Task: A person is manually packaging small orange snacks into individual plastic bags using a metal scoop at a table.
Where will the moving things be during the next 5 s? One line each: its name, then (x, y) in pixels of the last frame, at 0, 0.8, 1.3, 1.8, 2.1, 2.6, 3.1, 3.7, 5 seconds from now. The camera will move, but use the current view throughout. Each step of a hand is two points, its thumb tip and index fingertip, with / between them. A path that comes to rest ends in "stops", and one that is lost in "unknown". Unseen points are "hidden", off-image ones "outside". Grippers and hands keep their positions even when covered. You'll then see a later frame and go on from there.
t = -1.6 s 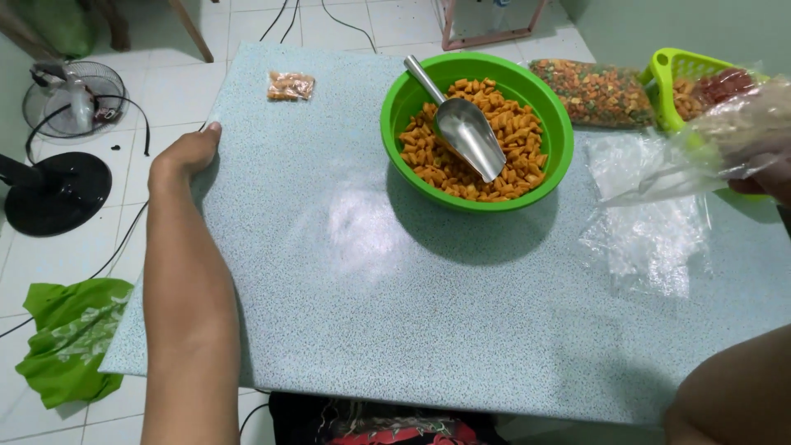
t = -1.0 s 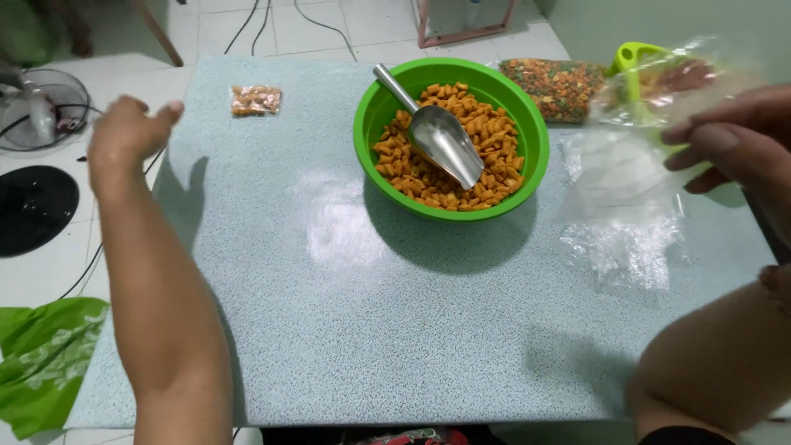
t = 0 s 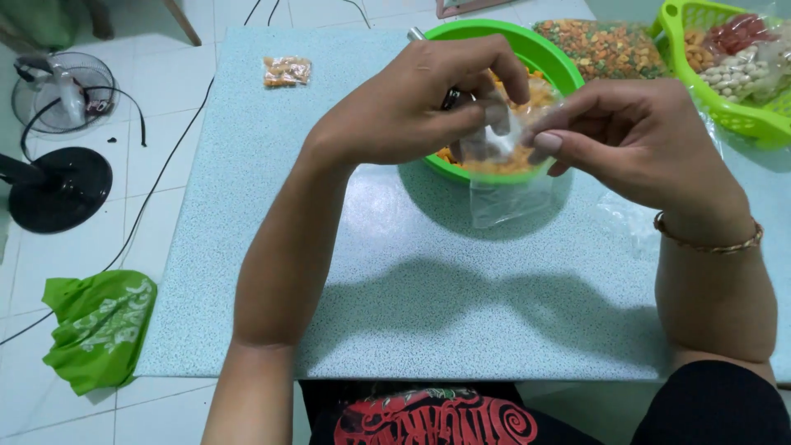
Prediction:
small clear plastic bag: (507, 167) (530, 175) (511, 166) (502, 183) (488, 185) (485, 176) (430, 155) (412, 178) (372, 214)
green bowl of orange snacks: (492, 101) (492, 101) (492, 101) (492, 101) (492, 101) (492, 101) (492, 101) (454, 129) (405, 173)
pile of clear plastic bags: (649, 204) (649, 204) (649, 204) (649, 204) (649, 204) (649, 204) (649, 204) (650, 166) (577, 191)
left hand: (480, 111)/(514, 102) (508, 162)/(516, 161) (505, 113)/(494, 129) (502, 127)/(491, 148) (490, 162)/(485, 145) (487, 148)/(470, 148) (430, 110)/(416, 116) (372, 151)/(371, 148) (344, 162)/(332, 158)
right hand: (537, 144)/(535, 129) (546, 149)/(552, 146) (543, 178)/(527, 82) (558, 147)/(550, 136) (548, 182)/(544, 152) (723, 34)/(710, 24) (687, 105)/(714, 94) (619, 151)/(673, 117) (652, 41)/(665, 42)

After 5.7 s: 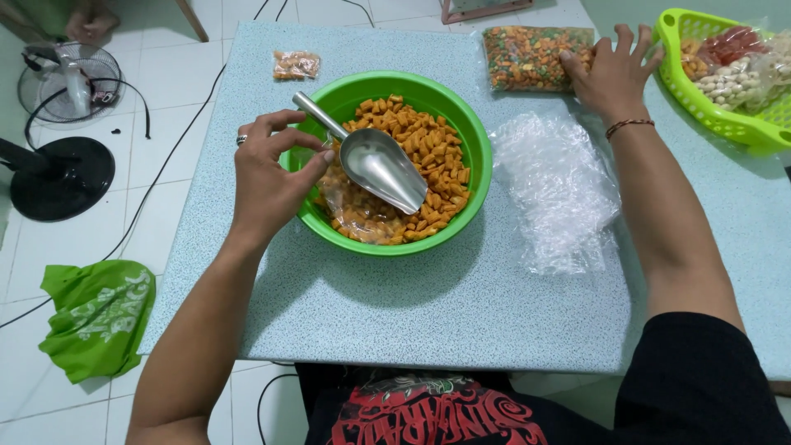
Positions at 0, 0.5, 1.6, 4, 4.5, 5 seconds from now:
small clear plastic bag: (356, 204) (356, 203) (353, 197) (389, 225) (397, 222) (376, 213)
lime green basket of snack packets: (735, 77) (727, 79) (678, 79) (689, 77) stops
left hand: (330, 153)/(320, 149) (328, 154)/(321, 149) (323, 142)/(309, 140) (433, 150)/(444, 149) (427, 148)/(442, 150) (411, 147)/(419, 139)
right hand: (565, 51)/(594, 59) (663, 77)/(713, 58) (614, 92)/(627, 66) unknown

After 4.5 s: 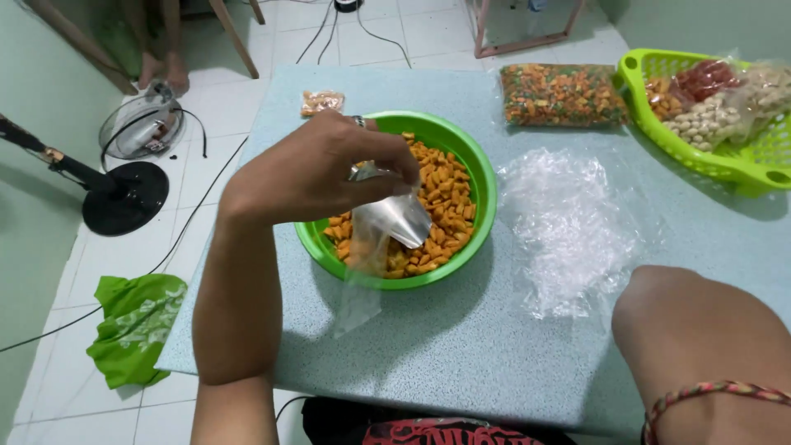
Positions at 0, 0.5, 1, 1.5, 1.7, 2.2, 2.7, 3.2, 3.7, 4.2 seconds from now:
small clear plastic bag: (371, 257) (346, 248) (370, 264) (430, 205) (427, 206) (443, 260) (445, 307) (441, 289) (439, 205) (443, 196)
left hand: (405, 186)/(417, 189) (384, 184)/(394, 177) (396, 197)/(401, 191) (426, 145)/(409, 140) (418, 166)/(416, 152) (410, 200)/(428, 217) (414, 232)/(422, 250) (418, 260)/(427, 266) (407, 191)/(448, 182) (433, 187)/(428, 201)

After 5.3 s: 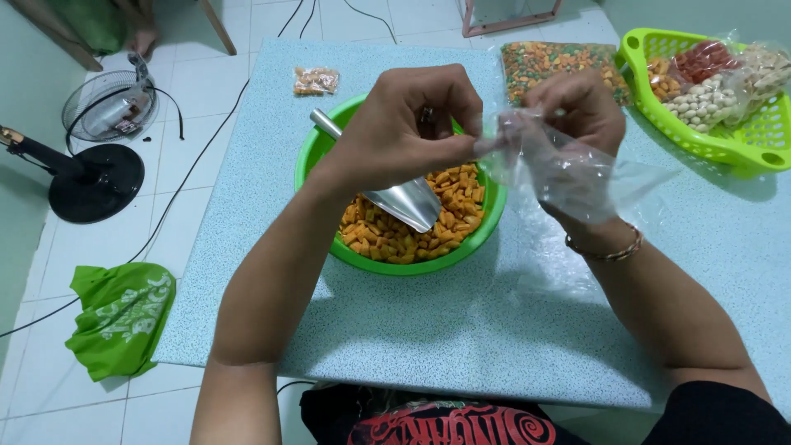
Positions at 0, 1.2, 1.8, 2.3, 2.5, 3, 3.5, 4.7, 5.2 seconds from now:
small clear plastic bag: (569, 167) (479, 231) (501, 257) (503, 190) (485, 164) (482, 176) (476, 177) (491, 168) (497, 140)
left hand: (497, 150)/(476, 135) (474, 140)/(492, 113) (459, 224)/(446, 194) (479, 167)/(479, 145) (473, 135)/(473, 141) (472, 207)/(499, 167) (462, 209)/(498, 160) (454, 179)/(486, 115) (481, 176)/(503, 90)
right hand: (510, 109)/(537, 113) (521, 155)/(525, 148) (555, 190)/(492, 142) (506, 134)/(478, 120) (506, 153)/(488, 142) (493, 160)/(481, 141) (495, 147)/(487, 135) (511, 131)/(520, 121) (535, 132)/(537, 45)

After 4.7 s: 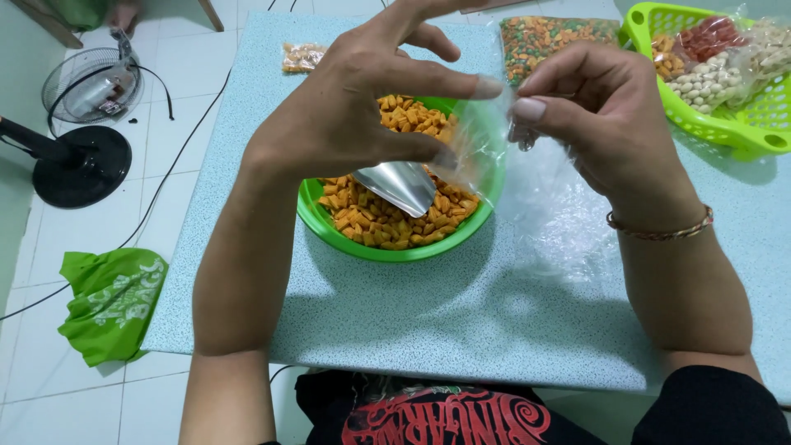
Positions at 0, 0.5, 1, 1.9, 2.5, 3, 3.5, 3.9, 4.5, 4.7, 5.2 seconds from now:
small clear plastic bag: (494, 148) (502, 118) (495, 107) (473, 115) (473, 127) (486, 103) (477, 90) (467, 77) (450, 80) (457, 88) (460, 95)
left hand: (455, 160)/(492, 89) (483, 157)/(511, 61) (478, 158)/(501, 72) (473, 162)/(499, 78) (473, 176)/(498, 97) (472, 144)/(485, 54) (465, 135)/(471, 41) (460, 123)/(462, 26) (475, 135)/(489, 33) (481, 139)/(497, 47) (476, 147)/(497, 59)
right hand: (516, 108)/(526, 97) (544, 109)/(548, 11) (514, 135)/outside (491, 125)/(497, 64) (518, 94)/(518, 68) (514, 131)/(504, 14) (503, 128)/(497, 27) (514, 112)/(518, 16) (489, 124)/(481, 103) (479, 133)/(474, 114) (501, 111)/(513, 113)

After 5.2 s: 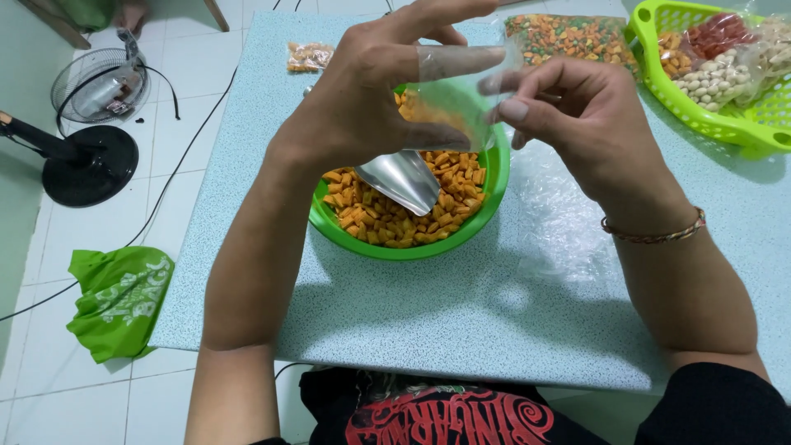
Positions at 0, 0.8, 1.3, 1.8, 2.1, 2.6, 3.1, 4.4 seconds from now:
small clear plastic bag: (465, 94) (466, 99) (454, 80) (467, 78) (464, 76) (478, 106) (475, 109) (465, 93)
left hand: (481, 146)/(502, 58) (475, 141)/(500, 56) (469, 136)/(483, 32) (472, 133)/(478, 24) (453, 91)/(466, 67) (482, 153)/(512, 78) (477, 157)/(509, 75) (458, 148)/(476, 51)
right hand: (506, 111)/(517, 112) (493, 128)/(505, 133) (483, 149)/(495, 149) (505, 138)/(525, 21) (499, 138)/(530, 16) (505, 97)/(537, 17) (509, 92)/(533, 22) (488, 148)/(483, 95)

